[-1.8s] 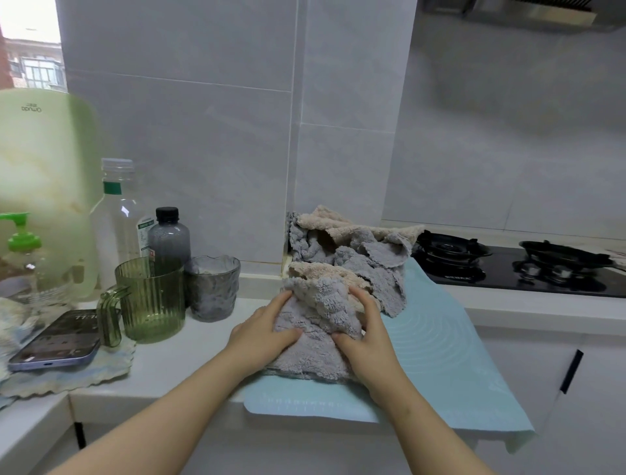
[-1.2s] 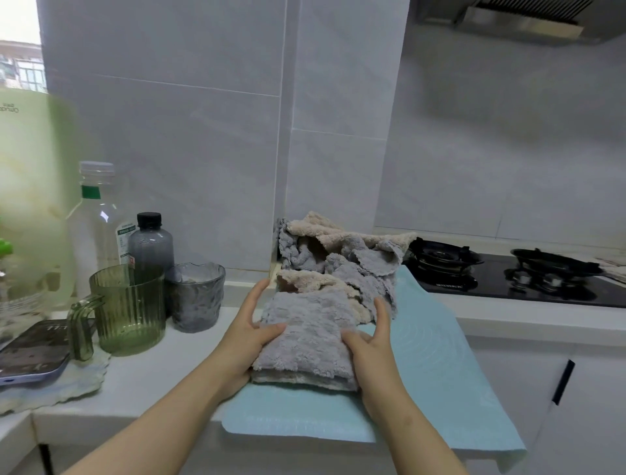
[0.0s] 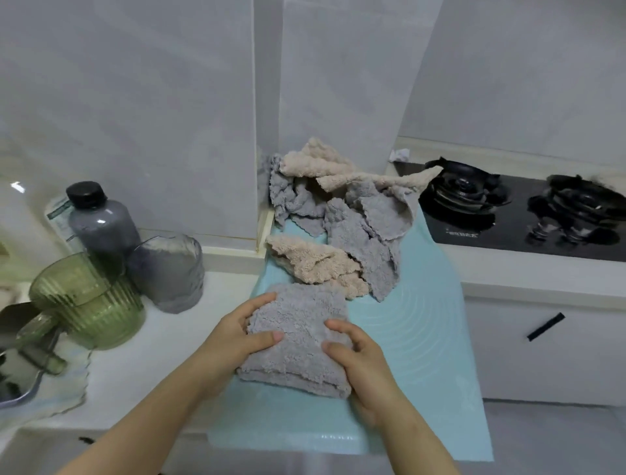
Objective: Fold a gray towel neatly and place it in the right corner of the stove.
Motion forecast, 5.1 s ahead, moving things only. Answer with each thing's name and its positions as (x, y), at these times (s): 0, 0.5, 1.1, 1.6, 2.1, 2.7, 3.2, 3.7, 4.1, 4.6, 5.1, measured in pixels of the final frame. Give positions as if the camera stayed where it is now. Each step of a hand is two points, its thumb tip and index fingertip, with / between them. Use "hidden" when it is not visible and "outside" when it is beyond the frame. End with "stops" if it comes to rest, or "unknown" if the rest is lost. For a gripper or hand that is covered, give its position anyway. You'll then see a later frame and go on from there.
gray towel: (297, 338) (441, 339) outside outside outside outside outside outside hidden hidden hidden
left hand: (282, 339)/(281, 298) (409, 337)/(407, 294) outside outside outside outside outside outside outside outside (354, 355)/(350, 337)
right hand: (321, 347)/(322, 325) (456, 355)/(457, 326) outside outside outside outside outside outside outside outside (367, 304)/(361, 304)

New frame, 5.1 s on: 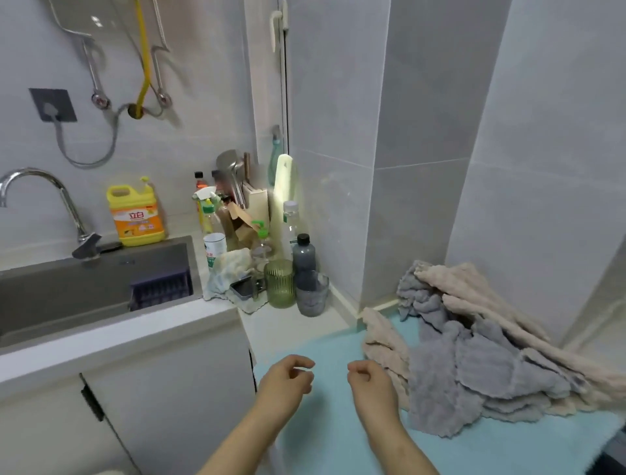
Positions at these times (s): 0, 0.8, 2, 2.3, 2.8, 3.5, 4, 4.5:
gray towel: (445, 380) (453, 363) (453, 388) (449, 379) (425, 366) (379, 330) (380, 369) (377, 375)
beige towel: (387, 351) (396, 359) (378, 330) (394, 323) (387, 342) (323, 359) stops
left hand: (308, 375)/(316, 366) (396, 371)/(410, 341) (367, 310)/(367, 305) (384, 355)/(400, 318) (374, 360)/(402, 353) (368, 318)/(375, 311) (372, 331)/(385, 321) (364, 333)/(375, 344)
right hand: (355, 375)/(346, 367) (422, 382)/(439, 382) (431, 399)/(419, 402) (426, 393)/(410, 388) (398, 376)/(384, 365) (346, 350)/(380, 338) (361, 353)/(384, 344) (356, 348)/(378, 340)

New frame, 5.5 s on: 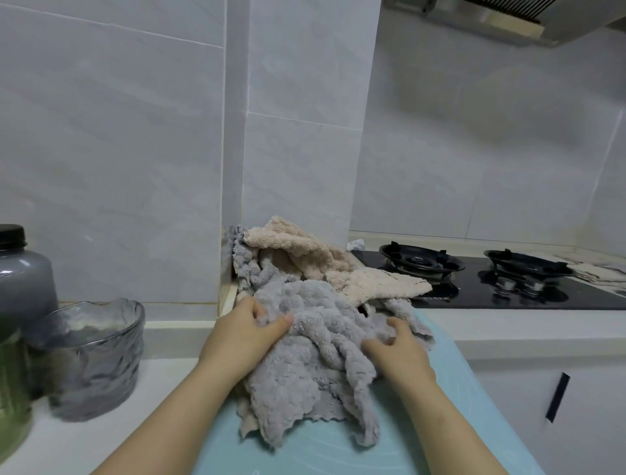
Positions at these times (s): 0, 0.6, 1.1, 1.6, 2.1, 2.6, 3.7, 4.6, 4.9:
gray towel: (311, 355) (312, 366) (317, 354) (319, 352) (311, 356) (309, 353) (332, 388) (321, 449) (307, 439)
left hand: (291, 312)/(265, 322) (250, 307)/(253, 297) (261, 303)/(260, 290) (322, 365)/(318, 360) (255, 440)/(254, 407) (230, 377)/(238, 376) (225, 435)/(229, 431) (209, 364)/(197, 397) (207, 373)/(199, 387)
right hand: (364, 342)/(383, 316) (391, 343)/(378, 350) (384, 317)/(372, 305) (369, 328)/(362, 328) (338, 422)/(335, 394) (369, 401)/(356, 395) (465, 429)/(429, 415) (432, 390)/(431, 371) (395, 380)/(400, 387)

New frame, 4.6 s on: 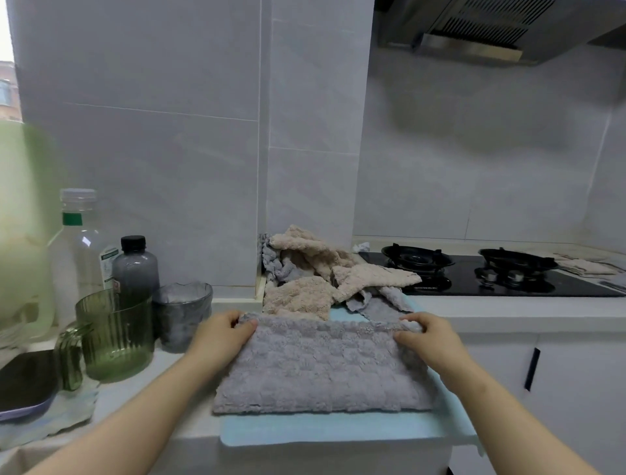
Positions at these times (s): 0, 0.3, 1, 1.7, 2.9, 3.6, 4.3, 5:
gray towel: (325, 365) (317, 368) (321, 360) (324, 347) (328, 342) (285, 340) stops
left hand: (256, 316)/(250, 335) (252, 328)/(248, 335) (254, 307)/(250, 315) (265, 302)/(273, 300) (312, 347)/(314, 322) (261, 298)/(276, 296) (269, 310)/(266, 313) (283, 338)/(280, 321)
right hand: (396, 333)/(396, 322) (378, 335)/(380, 338) (383, 325)/(385, 327) (391, 306)/(389, 312) (391, 330)/(409, 330) (264, 322)/(266, 332) (307, 317)/(305, 318) (304, 329)/(320, 306)

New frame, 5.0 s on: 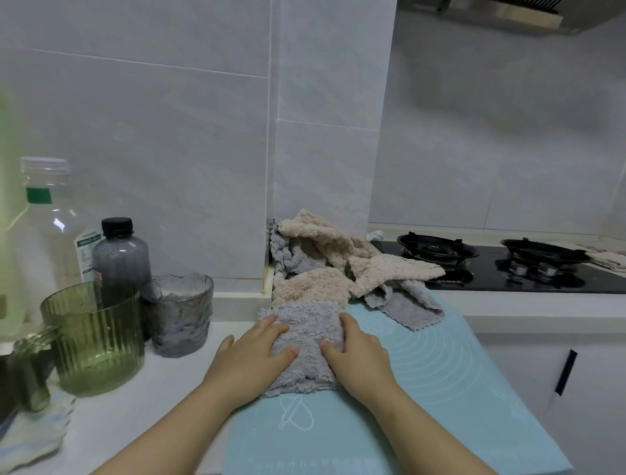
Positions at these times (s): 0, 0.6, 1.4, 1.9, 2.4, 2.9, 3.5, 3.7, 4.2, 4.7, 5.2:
gray towel: (303, 346) (306, 346) (340, 241) (534, 273) outside outside outside outside outside (616, 236) (608, 242)
left hand: (298, 342)/(292, 321) (278, 338)/(291, 318) (326, 259)/(291, 253) (503, 270)/(499, 260) outside outside outside outside (615, 232)/(605, 225) (604, 244)/(590, 237) (597, 246)/(585, 243)
right hand: (322, 332)/(338, 304) (318, 329)/(329, 344) (348, 249)/(340, 250) (558, 277)/(559, 268) outside outside outside outside outside/(622, 227) (615, 240)/(606, 241) (602, 246)/(593, 242)

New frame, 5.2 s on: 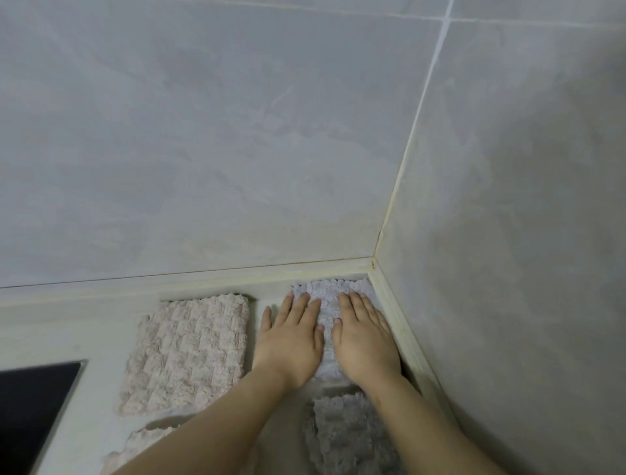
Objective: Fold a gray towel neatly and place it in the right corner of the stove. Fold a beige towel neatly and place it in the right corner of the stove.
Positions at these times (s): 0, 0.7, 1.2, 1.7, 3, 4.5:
gray towel: (331, 323) (321, 382) hidden hidden hidden hidden
left hand: (319, 317)/(316, 288) (95, 403)/(113, 337) unknown
right hand: (338, 312)/(344, 283) (154, 398)/(162, 344) unknown

